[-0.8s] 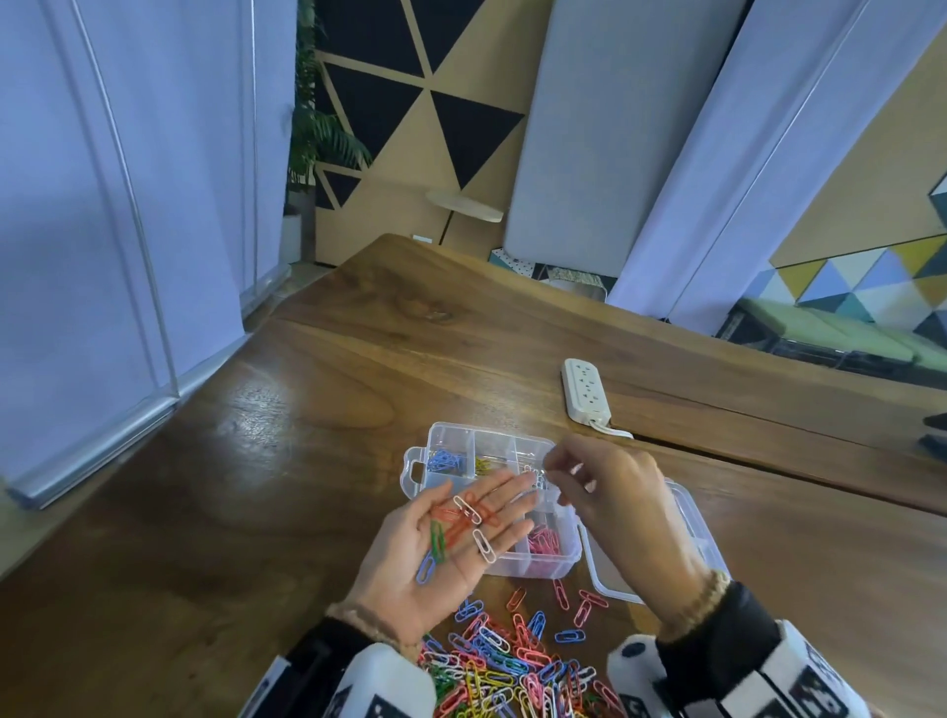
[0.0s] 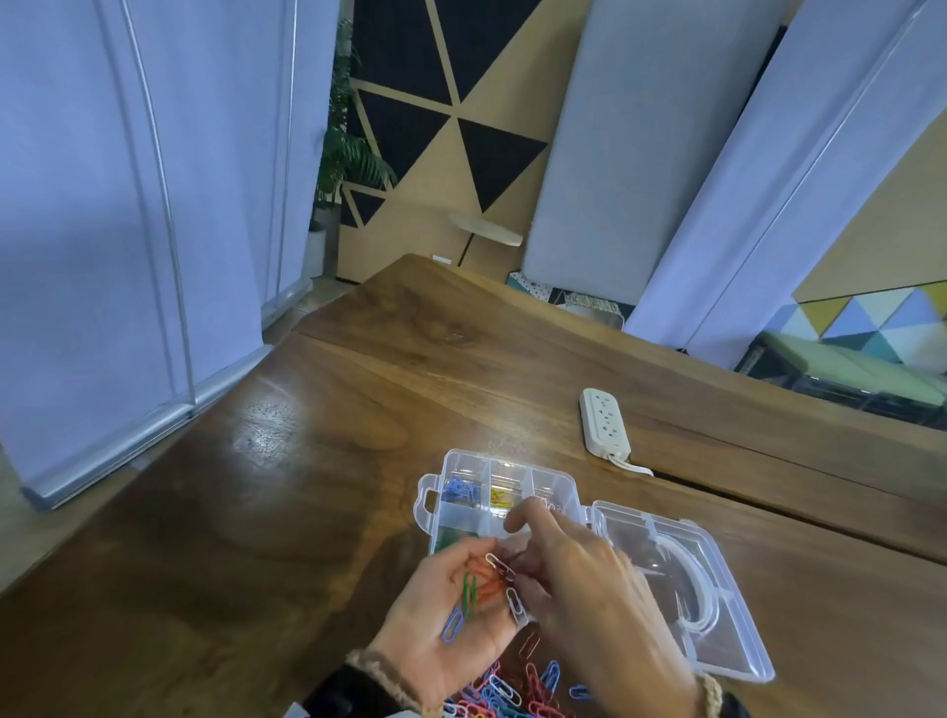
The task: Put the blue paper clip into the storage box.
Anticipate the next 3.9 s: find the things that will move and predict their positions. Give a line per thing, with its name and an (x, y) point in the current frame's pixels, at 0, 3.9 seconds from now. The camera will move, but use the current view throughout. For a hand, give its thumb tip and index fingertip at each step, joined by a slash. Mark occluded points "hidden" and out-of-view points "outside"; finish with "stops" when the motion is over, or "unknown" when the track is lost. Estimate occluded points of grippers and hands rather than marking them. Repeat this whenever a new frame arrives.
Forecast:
blue paper clip: (453, 625) (406, 572)
green paper clip: (469, 594) (407, 563)
white paper clip: (500, 565) (435, 511)
white paper clip: (516, 605) (455, 541)
left hand: (507, 542)/(532, 549) (385, 468)/(475, 473)
right hand: (510, 564)/(500, 523) (524, 503)/(519, 507)

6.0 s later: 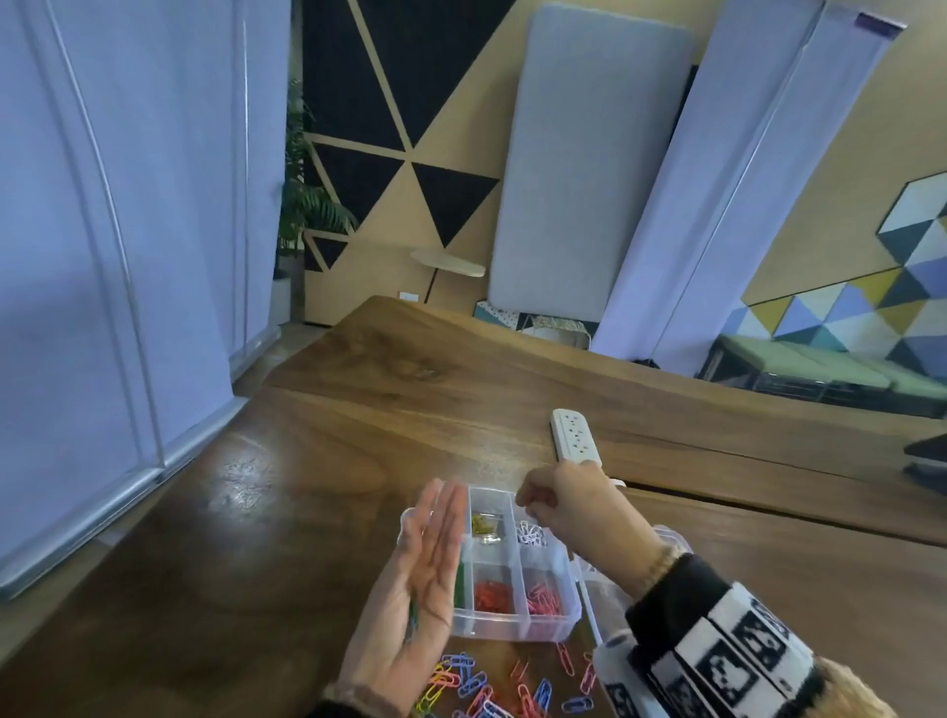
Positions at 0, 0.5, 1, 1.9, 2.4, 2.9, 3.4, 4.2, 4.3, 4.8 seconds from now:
blue paper clip: (411, 622) (385, 618) (355, 614) (390, 626) (476, 588) (553, 553) (548, 516) hidden hidden hidden
green paper clip: hidden (403, 618) (456, 535) hidden hidden hidden hidden hidden hidden hidden
left hand: (379, 522)/(398, 495) (352, 526)/(433, 495) (340, 517)/(372, 491) (359, 523)/(430, 490) (389, 527)/(437, 498) (400, 544)/(418, 512) (396, 565)/(422, 537) (400, 611)/(435, 590) (402, 628)/(432, 604) outside/(452, 704)
right hand: (536, 502)/(516, 508) (414, 601)/(405, 526) (459, 535)/(451, 533) (396, 610)/(400, 576) (414, 611)/(407, 582) (566, 563)/(555, 539) (562, 522)/(553, 510) outside/(486, 662) outside/(454, 688) outside/(460, 701)

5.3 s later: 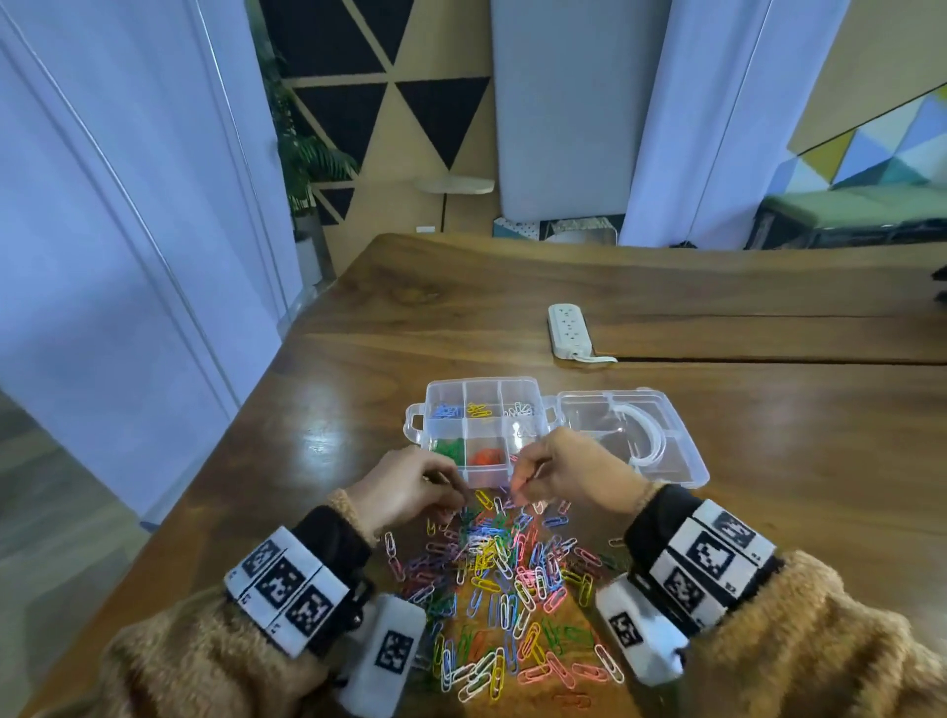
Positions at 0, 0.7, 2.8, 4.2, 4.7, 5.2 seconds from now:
handful of mixed-color paper clips: hidden (486, 429) (487, 453) (485, 451) (474, 466) (479, 466)
blue paper clip: hidden hidden (478, 400) (482, 414) (463, 435) (462, 448)
left hand: (460, 498)/(467, 498) (486, 410)/(498, 398) (475, 409)/(523, 424) (464, 397)/(522, 412) (444, 417)/(501, 446) (456, 404)/(511, 428)
right hand: (517, 497)/(513, 491) (468, 416)/(467, 410) (471, 408)/(472, 402) (482, 415)/(480, 410) (472, 454)/(473, 445) (474, 455)/(475, 447)

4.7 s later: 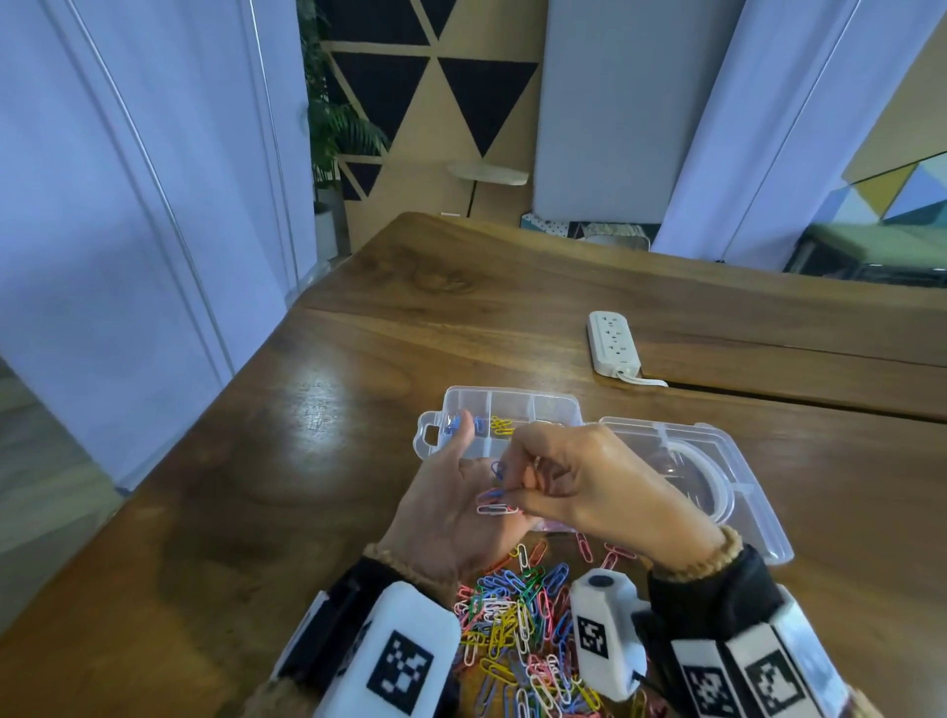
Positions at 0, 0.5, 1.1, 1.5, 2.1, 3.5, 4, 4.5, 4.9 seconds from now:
handful of mixed-color paper clips: (499, 503) (506, 506) (520, 493) (475, 463) (385, 444) (518, 499) (516, 495) (513, 495) (455, 465)
blue paper clip: (497, 471) (493, 487) (515, 460) (579, 407) (464, 421) hidden hidden hidden hidden
green paper clip: hidden hidden hidden hidden hidden (516, 483) (533, 467) (534, 450) (567, 394)
left hand: (468, 437)/(534, 481) (486, 423)/(551, 461) (530, 447)/(579, 444) (475, 431)/(524, 429) (396, 405)/(422, 388) (498, 430)/(569, 457) (509, 429)/(587, 468) (501, 426)/(577, 460) (450, 404)/(503, 424)
right hand: (505, 497)/(510, 487) (506, 497)/(511, 489) (509, 449)/(527, 444) (578, 396)/(590, 392) (473, 406)/(474, 405) (538, 478)/(503, 462) (548, 459)/(542, 454) (544, 460)/(554, 450) (574, 407)/(588, 398)

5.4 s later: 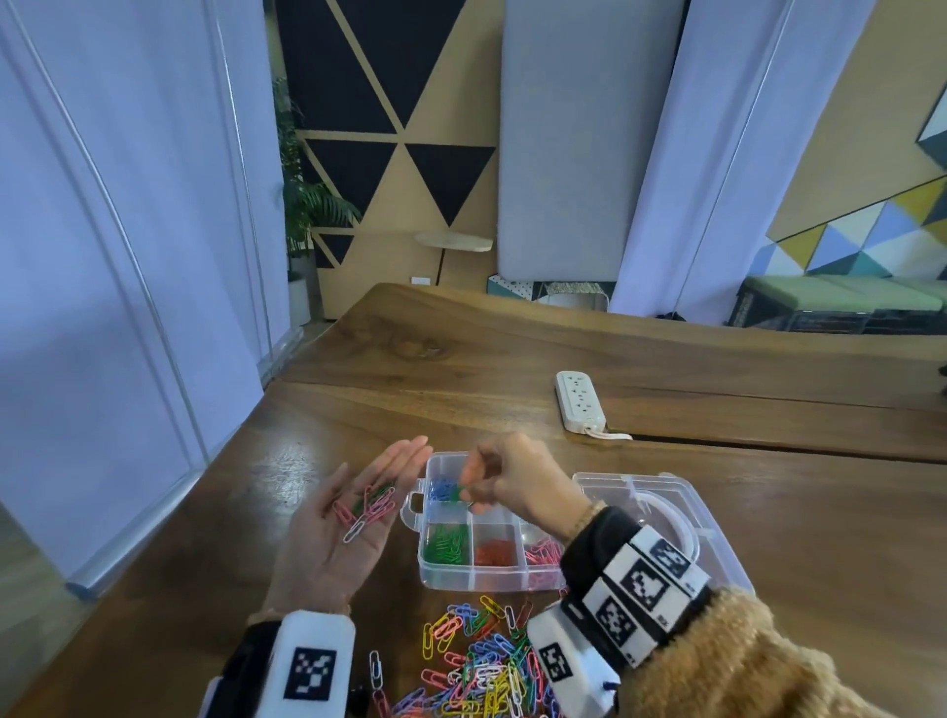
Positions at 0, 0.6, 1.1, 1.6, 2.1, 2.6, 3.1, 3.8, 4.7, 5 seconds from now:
handful of mixed-color paper clips: (365, 508) (397, 512) (456, 533) (460, 540) (461, 544) (458, 542) (454, 538) (346, 516) (412, 524) (384, 520)
left hand: (326, 488)/(375, 474) (350, 458)/(434, 457) (414, 472)/(499, 494) (421, 465)/(493, 477) (417, 466)/(483, 473) (450, 479)/(492, 480) (435, 474)/(489, 483) (311, 477)/(376, 457) (398, 483)/(442, 473) (374, 481)/(420, 460)
right hand: (466, 489)/(466, 485) (475, 463)/(458, 476) (466, 495)/(463, 495) (456, 509)/(446, 515) (447, 530)/(443, 521) (457, 508)/(455, 503) (461, 487)/(447, 482) (447, 491)/(440, 495) (424, 460)/(420, 459) (446, 499)/(440, 498)

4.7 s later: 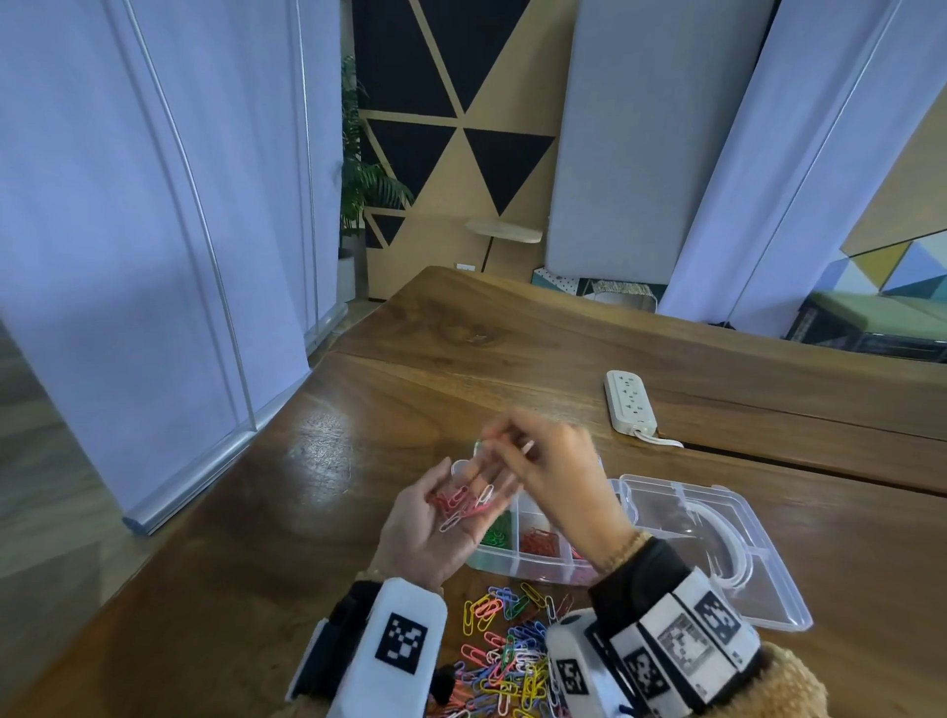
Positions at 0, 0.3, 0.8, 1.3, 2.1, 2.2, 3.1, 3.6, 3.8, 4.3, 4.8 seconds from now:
handful of mixed-color paper clips: (463, 503) (435, 496) (490, 510) (515, 526) (518, 534) (517, 532) (516, 530) (487, 516) (466, 507) (474, 514) (504, 522)
left hand: (452, 462)/(495, 458) (429, 457)/(474, 443) (460, 453)/(529, 468) (467, 451)/(561, 476) (495, 464)/(574, 491) (496, 464)/(560, 495) (494, 458)/(571, 475) (467, 459)/(525, 459) (452, 455)/(493, 442) (486, 452)/(507, 444) (456, 451)/(549, 469)
right hand: (484, 442)/(480, 441) (499, 483)/(493, 482) (514, 507)/(494, 483) (539, 517)/(508, 497) (530, 499)/(502, 502) (529, 502)/(501, 502) (502, 517)/(495, 500) (568, 464)/(561, 457) (591, 486)/(584, 486) (591, 489)/(582, 504) (544, 516)/(532, 511)

